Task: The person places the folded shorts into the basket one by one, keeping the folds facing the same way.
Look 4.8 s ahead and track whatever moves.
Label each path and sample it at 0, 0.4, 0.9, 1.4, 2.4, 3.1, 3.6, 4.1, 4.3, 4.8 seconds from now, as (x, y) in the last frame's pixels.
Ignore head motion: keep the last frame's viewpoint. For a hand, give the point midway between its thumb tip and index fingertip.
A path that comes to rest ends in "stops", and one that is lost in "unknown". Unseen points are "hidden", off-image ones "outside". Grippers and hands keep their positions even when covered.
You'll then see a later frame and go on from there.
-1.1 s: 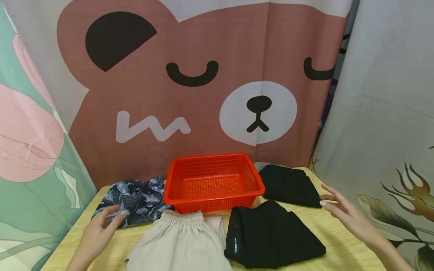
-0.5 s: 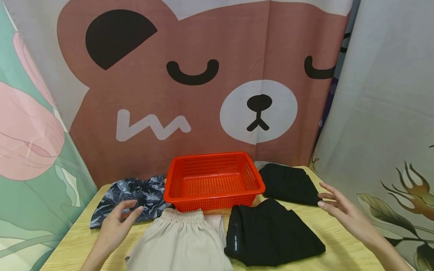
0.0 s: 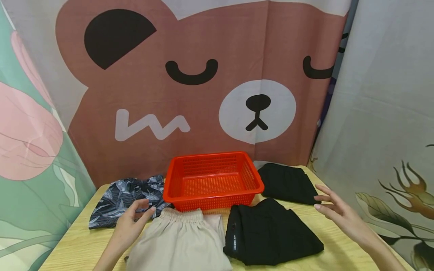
left hand: (154, 204) (163, 204) (177, 206) (190, 210) (217, 221) (235, 228) (239, 228) (240, 226) (242, 225) (246, 226)
right hand: (320, 196) (319, 197) (316, 199) (311, 202) (306, 213) (305, 217) (303, 221) (300, 222) stops

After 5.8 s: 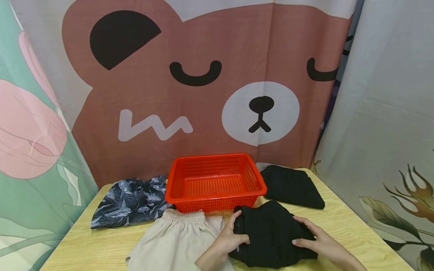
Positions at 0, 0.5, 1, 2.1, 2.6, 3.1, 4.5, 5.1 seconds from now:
folded black shorts: (271, 236) (271, 237) (272, 238) (269, 240) (264, 237) (256, 231) (237, 210) (231, 202)
left hand: (248, 227) (249, 226) (249, 227) (243, 227) (237, 225) (230, 220) (209, 200) (206, 194)
right hand: (297, 228) (296, 229) (297, 234) (296, 235) (292, 231) (286, 225) (266, 203) (260, 196)

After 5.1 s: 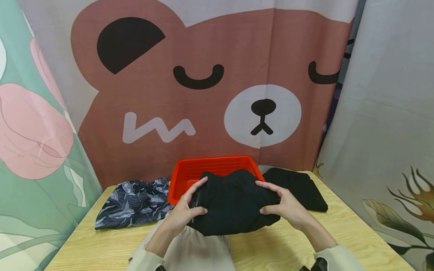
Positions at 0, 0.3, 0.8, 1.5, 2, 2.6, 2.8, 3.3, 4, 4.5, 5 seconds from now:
folded black shorts: (233, 203) (232, 199) (228, 192) (224, 186) (223, 181) (220, 177) (220, 176) (220, 177) (221, 179) (219, 183) (219, 185)
left hand: (208, 195) (207, 190) (205, 183) (204, 177) (203, 173) (202, 169) (202, 169) (203, 170) (208, 176) (207, 180) (207, 182)
right hand: (261, 197) (259, 193) (255, 186) (250, 180) (246, 175) (242, 169) (241, 169) (240, 171) (238, 176) (236, 180) (235, 182)

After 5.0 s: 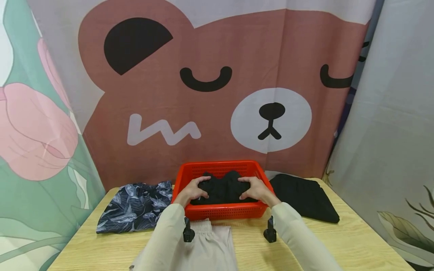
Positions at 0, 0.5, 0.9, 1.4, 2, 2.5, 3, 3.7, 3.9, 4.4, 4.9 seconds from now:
right hand: (241, 189) (242, 190) (243, 191) (245, 191) (244, 191) (245, 188) (247, 184) stops

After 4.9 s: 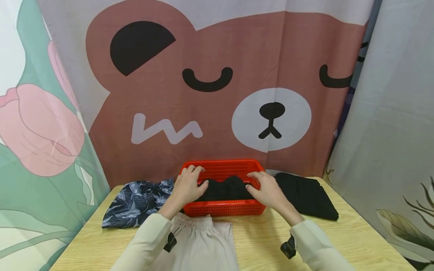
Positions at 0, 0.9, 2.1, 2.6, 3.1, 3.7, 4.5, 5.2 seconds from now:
left hand: (208, 177) (195, 180) (163, 203) (159, 214) (163, 219) (165, 222) (168, 227) (171, 228)
right hand: (248, 181) (249, 184) (256, 200) (250, 209) (244, 215) (238, 223) (231, 232) (229, 234)

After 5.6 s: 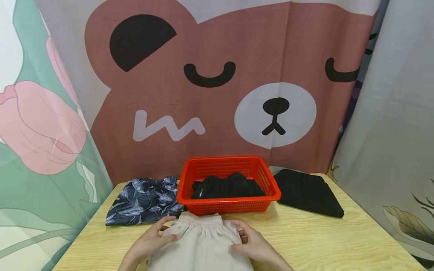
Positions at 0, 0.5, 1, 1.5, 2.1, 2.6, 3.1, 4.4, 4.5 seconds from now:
folded beige shorts: (199, 247) (201, 248) (203, 249) (204, 249) (206, 247) (212, 241) (216, 233) (226, 209) (227, 208)
left hand: (179, 228) (182, 230) (183, 233) (183, 232) (185, 233) (187, 229) (188, 218) (201, 189) (201, 188)
right hand: (231, 235) (229, 238) (228, 241) (229, 242) (232, 240) (240, 231) (246, 222) (258, 196) (258, 195)

